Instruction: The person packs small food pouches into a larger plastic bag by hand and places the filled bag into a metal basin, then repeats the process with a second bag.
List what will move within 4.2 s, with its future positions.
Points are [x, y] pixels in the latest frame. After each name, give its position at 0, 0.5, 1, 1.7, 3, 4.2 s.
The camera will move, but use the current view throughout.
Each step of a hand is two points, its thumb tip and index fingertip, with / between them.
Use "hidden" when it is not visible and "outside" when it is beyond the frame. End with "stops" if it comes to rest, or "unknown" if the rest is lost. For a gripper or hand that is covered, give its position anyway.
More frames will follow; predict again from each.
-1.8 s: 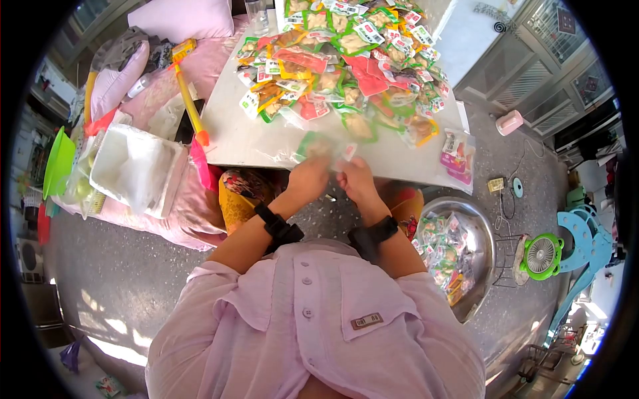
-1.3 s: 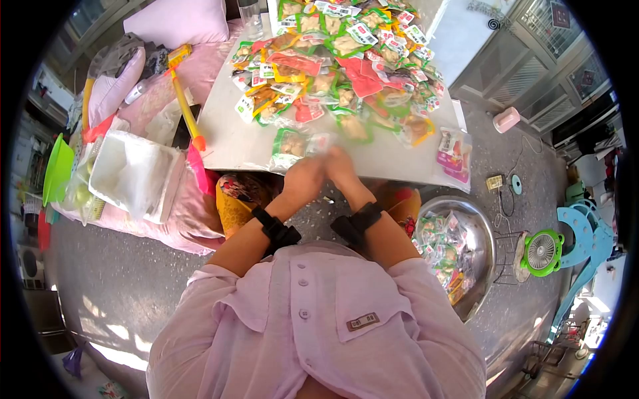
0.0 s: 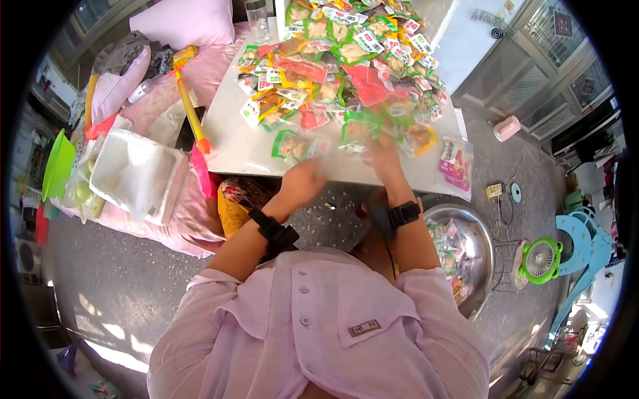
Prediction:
clear plastic bag: [299, 149] [299, 148] [299, 148] [299, 148] [297, 150] [286, 155]
green-edged food pouch: [297, 147] [298, 146] [298, 146] [298, 146] [296, 146] [282, 140]
green-edged food pouch: [359, 132] [341, 200] [349, 194] [345, 199] [339, 168] [286, 161]
left hand: [324, 176]/[319, 161] [335, 194]/[340, 185] [331, 181]/[331, 178] [331, 178]/[333, 168] [317, 163]/[313, 162] [315, 180]/[315, 169]
right hand: [370, 136]/[367, 141] [352, 195]/[346, 193] [362, 188]/[355, 178] [363, 190]/[357, 181] [352, 167]/[351, 158] [310, 163]/[304, 166]

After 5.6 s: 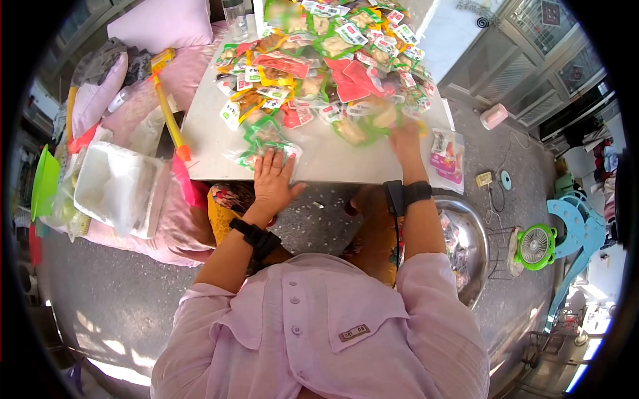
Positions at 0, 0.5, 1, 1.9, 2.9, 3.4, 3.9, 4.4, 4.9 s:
green-edged food pouch: [270, 157] [271, 156] [269, 154] [264, 162] [265, 165] [265, 162] [265, 162] [260, 164] [258, 165]
green-edged food pouch: hidden hidden [391, 117] [395, 146] [329, 192] [341, 183] [327, 182] [318, 183] [316, 178]
left hand: [302, 185]/[293, 157] [302, 185]/[292, 157] [301, 185]/[292, 156] [314, 189]/[304, 162] [325, 193]/[328, 181] [298, 180]/[293, 172] [294, 177]/[290, 173] [296, 176]/[295, 164] [298, 178]/[302, 162]
right hand: [391, 128]/[391, 122] [370, 137]/[372, 139] [405, 113]/[408, 110] [422, 143]/[417, 140] [347, 205]/[344, 197] [357, 193]/[359, 184] [341, 184]/[341, 177] [331, 182]/[331, 171] [330, 174]/[333, 166]

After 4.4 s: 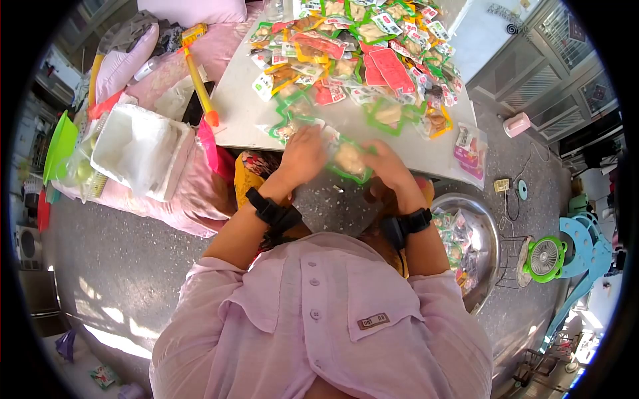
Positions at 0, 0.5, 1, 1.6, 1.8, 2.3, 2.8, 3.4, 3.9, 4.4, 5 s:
clear plastic bag: [297, 121] [300, 120] [300, 121] [298, 125] [297, 124] [296, 125] [296, 127] [302, 126] [341, 168] [403, 200] [444, 241]
green-edged food pouch: [346, 157] [345, 152] [338, 142] [312, 132] [306, 125] [302, 122] [297, 121] [304, 120] hidden hidden hidden
left hand: [327, 147]/[327, 135] [329, 149]/[334, 135] [325, 151]/[329, 139] [329, 157]/[332, 150] [329, 154]/[333, 147] [331, 157]/[332, 152] [332, 163]/[333, 157] [316, 152]/[322, 143] [333, 147]/[335, 145] [338, 181]/[342, 175] [305, 195]/[306, 193]
right hand: [361, 156]/[361, 147] [359, 149]/[362, 143] [349, 142]/[351, 136] [336, 147]/[333, 143] [338, 138]/[336, 132] [340, 137]/[334, 134] [335, 139]/[329, 135] [363, 139]/[363, 135] [374, 163]/[385, 132] [424, 201]/[423, 199] [459, 241]/[458, 241]

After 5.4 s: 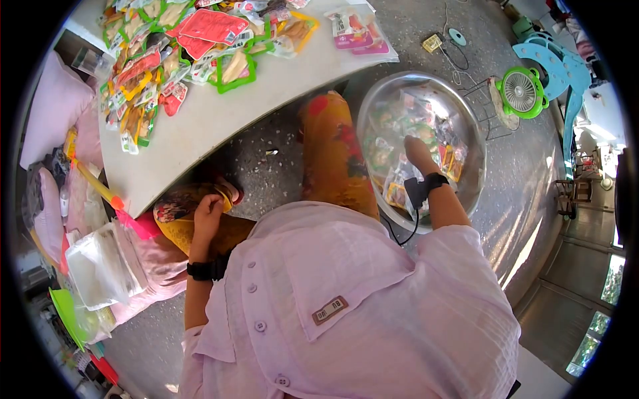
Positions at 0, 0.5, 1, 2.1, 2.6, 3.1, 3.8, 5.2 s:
clear plastic bag: hidden hidden hidden [94, 268] [153, 152] [179, 144] [171, 140] [164, 162]
red food pouch: [216, 26] [216, 26] [216, 26] [216, 26] [216, 26] [216, 26] [217, 26] [233, 117]
left hand: [219, 202]/[220, 198] [218, 201]/[219, 198] [125, 243]/[118, 241] [97, 266]/[101, 271] [162, 162]/[164, 170] [176, 147]/[177, 148] [192, 145]/[191, 139] [192, 145]/[190, 138]
right hand: [407, 145]/[406, 144] [410, 164]/[409, 161] [325, 115]/[325, 104] [319, 105]/[318, 96] [187, 136]/[188, 134] [193, 126]/[194, 130] [216, 49]/[218, 42] [232, 102]/[233, 102]

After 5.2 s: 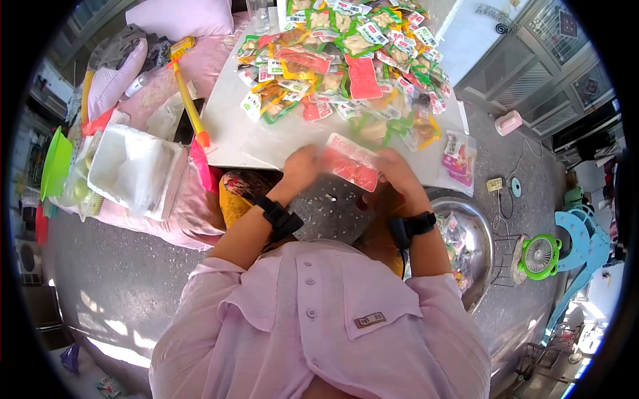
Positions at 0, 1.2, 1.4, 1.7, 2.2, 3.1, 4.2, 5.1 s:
clear plastic bag: [283, 150] [292, 141] [293, 140] [294, 139] [294, 139] [294, 143] [292, 146] [285, 148]
red food pouch: [351, 162] [292, 139] [292, 139] [293, 138] [293, 138] [292, 140] [287, 146] [278, 154]
red food pouch: [362, 78] [362, 78] [362, 78] [361, 70] [363, 81] [360, 166] [309, 154] [288, 142]
left hand: [316, 159]/[315, 151] [321, 162]/[323, 153] [320, 163]/[323, 154] [321, 164]/[323, 155] [319, 165]/[322, 156] [319, 163]/[320, 151] [323, 170]/[328, 157] [318, 162]/[317, 154]
right hand: [373, 159]/[370, 157] [339, 142]/[338, 139] [365, 107]/[368, 105] [351, 88]/[366, 81] [361, 97]/[367, 91] [383, 165]/[376, 159] [337, 162]/[335, 164] [338, 147]/[336, 144]

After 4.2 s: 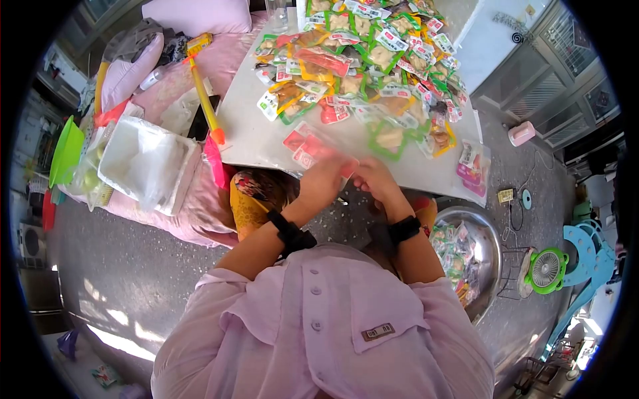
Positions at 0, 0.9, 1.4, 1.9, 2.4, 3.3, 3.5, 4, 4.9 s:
red food pouch: [304, 148] [294, 155] stops
red food pouch: [326, 157] [304, 144] stops
red food pouch: [334, 111] [334, 111] [334, 111] [331, 104] [345, 142] [379, 170] [377, 200] [376, 207] [375, 182]
left hand: [339, 173]/[345, 161] [334, 166]/[333, 157] [341, 126]/[332, 118] [337, 118]/[339, 112] [369, 158]/[369, 151] [354, 202]/[353, 178] [366, 206]/[366, 182] [358, 194]/[353, 175] [328, 177]/[326, 170]
right hand: [354, 166]/[351, 168] [355, 151]/[352, 148] [358, 160]/[358, 155] [360, 159]/[361, 153] [371, 149]/[364, 143] [400, 179]/[395, 171] [395, 192]/[390, 187] [400, 198]/[396, 194] [397, 188]/[392, 182]

